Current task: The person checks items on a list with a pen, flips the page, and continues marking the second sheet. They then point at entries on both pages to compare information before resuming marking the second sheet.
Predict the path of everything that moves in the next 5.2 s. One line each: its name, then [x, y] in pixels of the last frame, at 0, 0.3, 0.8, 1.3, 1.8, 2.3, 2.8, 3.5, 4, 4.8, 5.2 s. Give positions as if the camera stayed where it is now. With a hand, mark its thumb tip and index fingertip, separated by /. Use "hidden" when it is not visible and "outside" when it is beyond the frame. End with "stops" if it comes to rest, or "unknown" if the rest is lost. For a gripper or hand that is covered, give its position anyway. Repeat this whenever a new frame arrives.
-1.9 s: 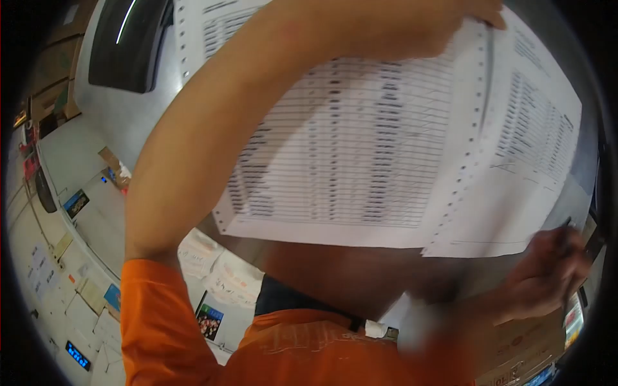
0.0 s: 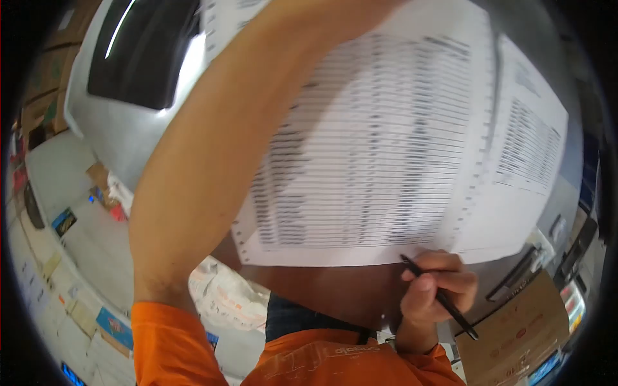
black pen: hidden [507, 312] [574, 226] [575, 188] [574, 188] [574, 193] [571, 191] [579, 194] [576, 190] [577, 193] [574, 194]

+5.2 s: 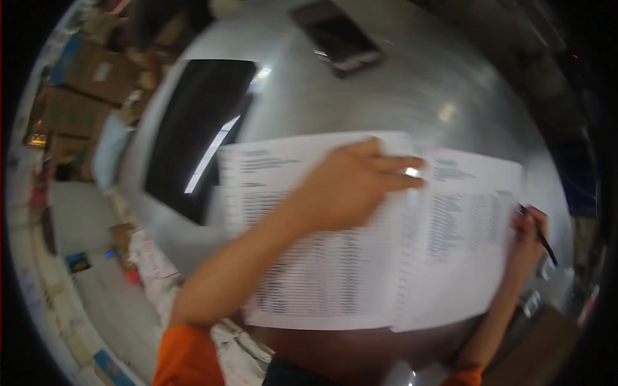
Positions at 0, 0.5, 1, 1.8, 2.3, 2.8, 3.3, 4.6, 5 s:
right hand: [529, 215]/[526, 211] [531, 215]/[526, 209] [530, 215]/[526, 210] [535, 216]/[530, 213] [537, 213]/[533, 215] [538, 215]/[534, 217] [538, 217]/[531, 215] [538, 224]/[536, 220] [540, 225]/[534, 217]

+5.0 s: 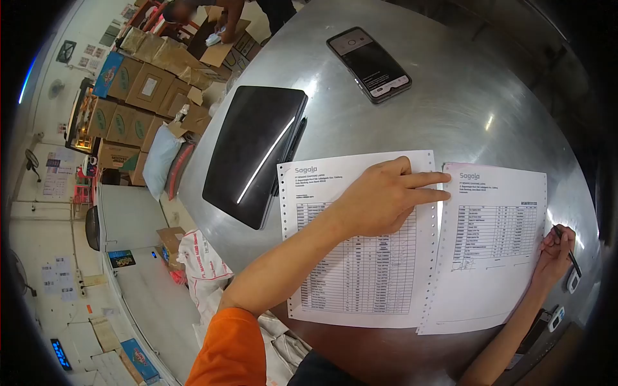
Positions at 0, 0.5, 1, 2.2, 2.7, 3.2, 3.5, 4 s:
black pen: [569, 251] [570, 251] [570, 247] [585, 256] [372, 359] [404, 355] [571, 251] [565, 248]
left hand: [407, 202]/[443, 199] [406, 203]/[443, 199] [412, 191]/[443, 193] [378, 148]/[398, 140] [359, 119]/[357, 128] [353, 118]/[355, 135] [420, 190]/[421, 176] [431, 217]/[441, 192]
right hand: [566, 235]/[561, 228] [566, 236]/[561, 228] [569, 233]/[565, 225] [585, 248]/[585, 240] [358, 365]/[368, 352] [373, 348]/[378, 319] [567, 234]/[567, 224] [558, 232]/[561, 226]

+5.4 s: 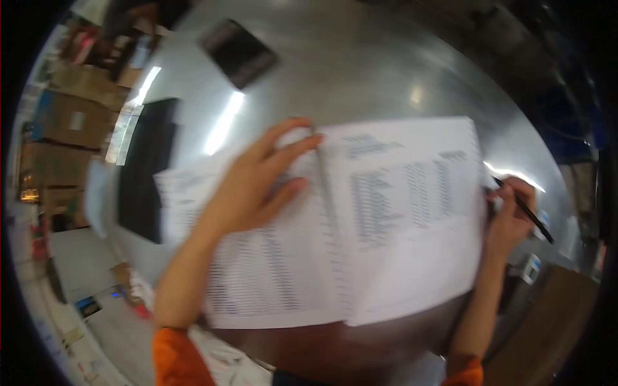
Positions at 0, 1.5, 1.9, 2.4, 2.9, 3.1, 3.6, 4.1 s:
left hand: [296, 181]/[313, 140] [285, 56]/[300, 57] [299, 56]/[311, 59] stops

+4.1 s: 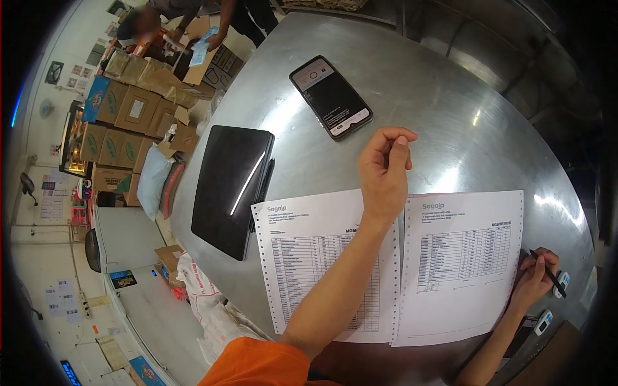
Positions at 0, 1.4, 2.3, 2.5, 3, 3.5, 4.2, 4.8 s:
black pen: [549, 273] [546, 270] [520, 264] [520, 265] [526, 269] [533, 276] [541, 278] [542, 273]
signed printed sheet with short table: [462, 270] [462, 270] [458, 265] [459, 261] [465, 253] [466, 258] stops
left hand: [403, 138]/[412, 139] [400, 138]/[407, 130] [431, 155]/[439, 151] [430, 156]/[437, 152] [435, 161]/[437, 154] [436, 163]/[440, 154] [439, 169]/[444, 162] [436, 158]/[437, 156]
right hand: [543, 256]/[542, 254] [541, 253]/[542, 252] [494, 259]/[517, 237] [495, 258]/[518, 238] [510, 252]/[529, 241] [530, 253]/[538, 248] [566, 279]/[539, 263] [532, 256]/[531, 260]

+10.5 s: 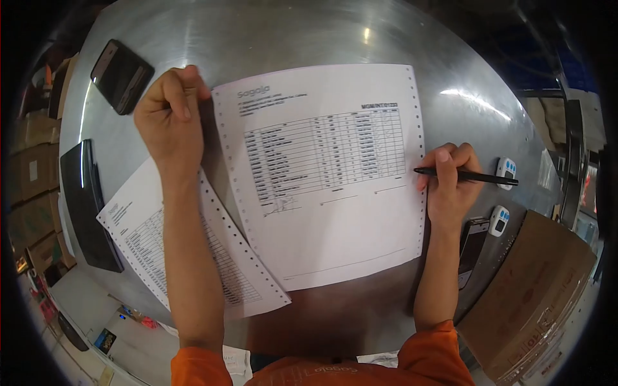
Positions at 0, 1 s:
left hand: [192, 72]/[188, 108] [135, 77]/[192, 108]

